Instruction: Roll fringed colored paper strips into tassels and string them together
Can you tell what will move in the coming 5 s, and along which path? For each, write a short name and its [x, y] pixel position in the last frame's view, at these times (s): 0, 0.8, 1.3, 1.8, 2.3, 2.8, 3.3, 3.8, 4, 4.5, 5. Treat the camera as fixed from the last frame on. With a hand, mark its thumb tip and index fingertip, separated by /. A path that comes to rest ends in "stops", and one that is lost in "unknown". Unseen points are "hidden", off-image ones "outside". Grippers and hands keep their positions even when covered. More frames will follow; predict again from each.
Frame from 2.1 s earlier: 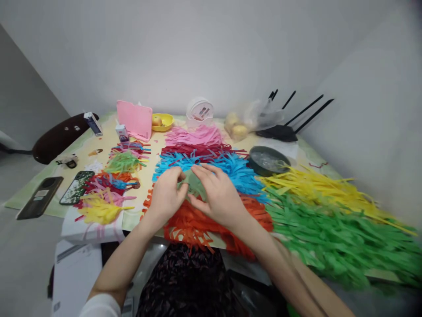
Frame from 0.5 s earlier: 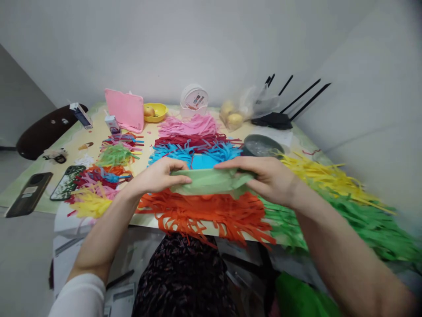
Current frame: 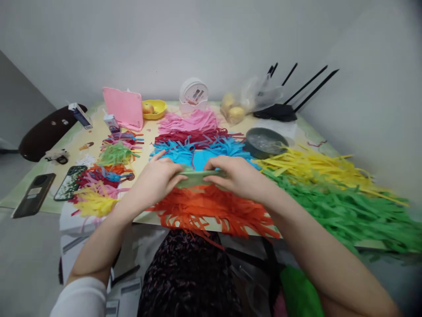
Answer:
light green fringed paper tassel: [196, 178] [203, 189] [208, 191] [206, 195] [206, 191] [206, 190] [202, 188] [203, 188] [203, 187] [201, 188] [199, 194]
left hand: [186, 178]/[181, 183] [195, 189]/[182, 193] [196, 191]/[187, 193] [182, 197]/[190, 195] [187, 190]/[188, 198] [191, 189]/[191, 187] [188, 185]/[193, 185] [191, 188]/[188, 184] [190, 189]/[189, 189] [188, 186]/[192, 188] [188, 192]/[191, 192]
right hand: [203, 179]/[202, 179] [214, 188]/[227, 192] [221, 190]/[225, 191] [226, 196]/[221, 197] [229, 194]/[224, 201] [219, 189]/[216, 185] [222, 190]/[217, 188] [217, 190]/[212, 186] [217, 189]/[214, 190] [216, 190]/[213, 190] [223, 200]/[212, 208]

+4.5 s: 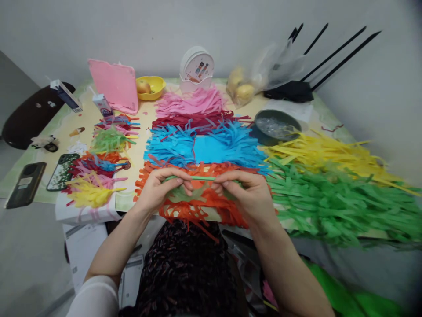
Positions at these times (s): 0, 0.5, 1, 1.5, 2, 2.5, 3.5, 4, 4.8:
light green fringed paper tassel: [201, 180] [199, 189] [200, 178] [198, 177] [195, 150] [188, 158] [185, 173] [193, 184] [197, 195]
left hand: [187, 179]/[191, 180] [187, 186]/[190, 186] [191, 177]/[197, 182] [188, 161]/[197, 161] [186, 133]/[189, 132] [188, 142]/[188, 141] [191, 159]/[192, 161] [200, 170]/[200, 172] [202, 174]/[195, 175]
right hand: [218, 182]/[214, 182] [226, 195]/[213, 205] [205, 180]/[198, 182] [193, 168]/[190, 170] [240, 118]/[237, 119] unknown

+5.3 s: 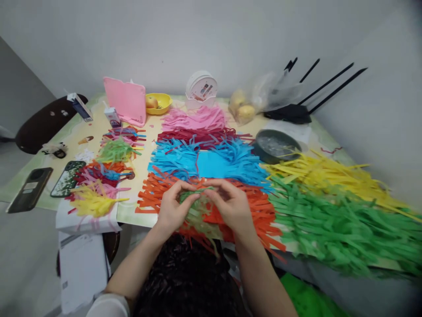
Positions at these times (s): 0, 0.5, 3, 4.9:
light green fringed paper tassel: [198, 210] [188, 207] hidden [98, 211]
left hand: [200, 194]/[195, 192] [201, 200]/[202, 197] outside outside
right hand: [204, 189]/[203, 191] [210, 191]/[211, 200] outside unknown

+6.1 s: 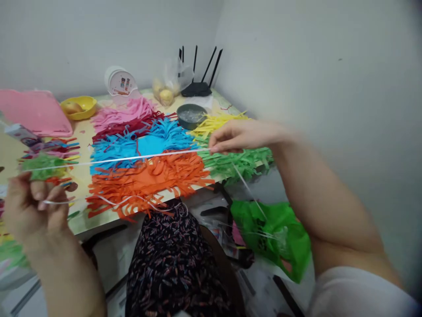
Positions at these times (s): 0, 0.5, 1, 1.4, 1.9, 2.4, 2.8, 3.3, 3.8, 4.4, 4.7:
thin pale pink ribbon: [125, 158] [162, 154] [171, 159] [170, 159] [168, 165] [153, 176] [151, 175] [148, 184] [135, 168] [116, 181] [101, 189]
left hand: [27, 173]/[46, 181] [140, 155]/[141, 158] [172, 163]/[171, 156] [167, 158]/[165, 166] [163, 162]/[163, 170] [148, 172]/[150, 181] [149, 177]/[148, 188] [137, 172]/[140, 181] [145, 184]/[149, 184] unknown
right hand: [210, 153]/[218, 156] [179, 157]/[186, 160] [172, 156]/[176, 161] [200, 146]/[200, 150] [198, 145]/[197, 146] [156, 178]/[155, 177] [155, 166]/[156, 170] [147, 177]/[152, 182] [102, 120]/[116, 128] [63, 119]/[78, 126] [38, 145]/[60, 148]

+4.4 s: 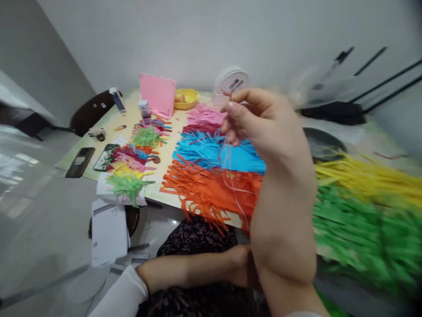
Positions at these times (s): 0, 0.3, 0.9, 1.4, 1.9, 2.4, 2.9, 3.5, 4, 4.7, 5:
thin pale pink ribbon: [228, 180] [216, 182] [245, 196] [237, 192] [237, 191] [223, 187] [218, 185] [215, 184] [213, 184] [221, 190] [176, 184]
yellow paper tassel: [125, 173] [125, 173] [125, 173] [125, 173] [125, 173] [127, 163] [125, 162] [125, 161] [122, 161] [123, 163] [125, 163]
right hand: [218, 103]/[222, 113] [189, 120]/[198, 128] [154, 153]/[153, 153] [152, 160]/[151, 161] [150, 162]/[153, 160] [152, 164]/[153, 160] [143, 167]/[143, 165] [140, 162]/[139, 156] [137, 162]/[135, 159] [143, 156]/[148, 158] [148, 155]/[152, 155]

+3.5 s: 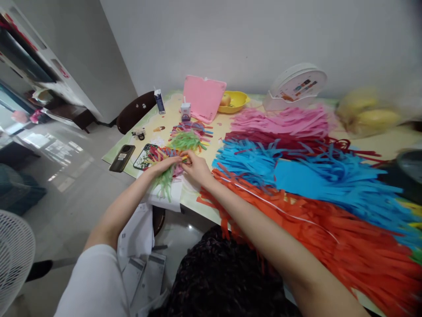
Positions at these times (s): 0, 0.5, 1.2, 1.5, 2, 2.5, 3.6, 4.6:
light green fringed paper tassel: [165, 179] [165, 179] [165, 182] [166, 182] [167, 185] [168, 186] [167, 189] [155, 182]
thin pale pink ribbon: [274, 206] [270, 204] [285, 216] [220, 194] [225, 196] [231, 198] [222, 197] [274, 205]
yellow paper tassel: [168, 161] [165, 161] [167, 163] [168, 164] [168, 164] [169, 166] [155, 171] [158, 169]
left hand: [183, 160]/[187, 162] [181, 158]/[187, 162] [186, 167]/[190, 162] [187, 168]/[187, 165] [186, 168]/[186, 167] [186, 169]/[186, 168] [184, 166]/[187, 164] [173, 172]/[181, 169]
right hand: [181, 164]/[180, 157] [177, 163]/[175, 160] [185, 158]/[190, 161] [190, 157]/[195, 159] [198, 157]/[204, 158] [209, 156]/[213, 157] [202, 181]/[207, 183] [189, 176]/[191, 175]

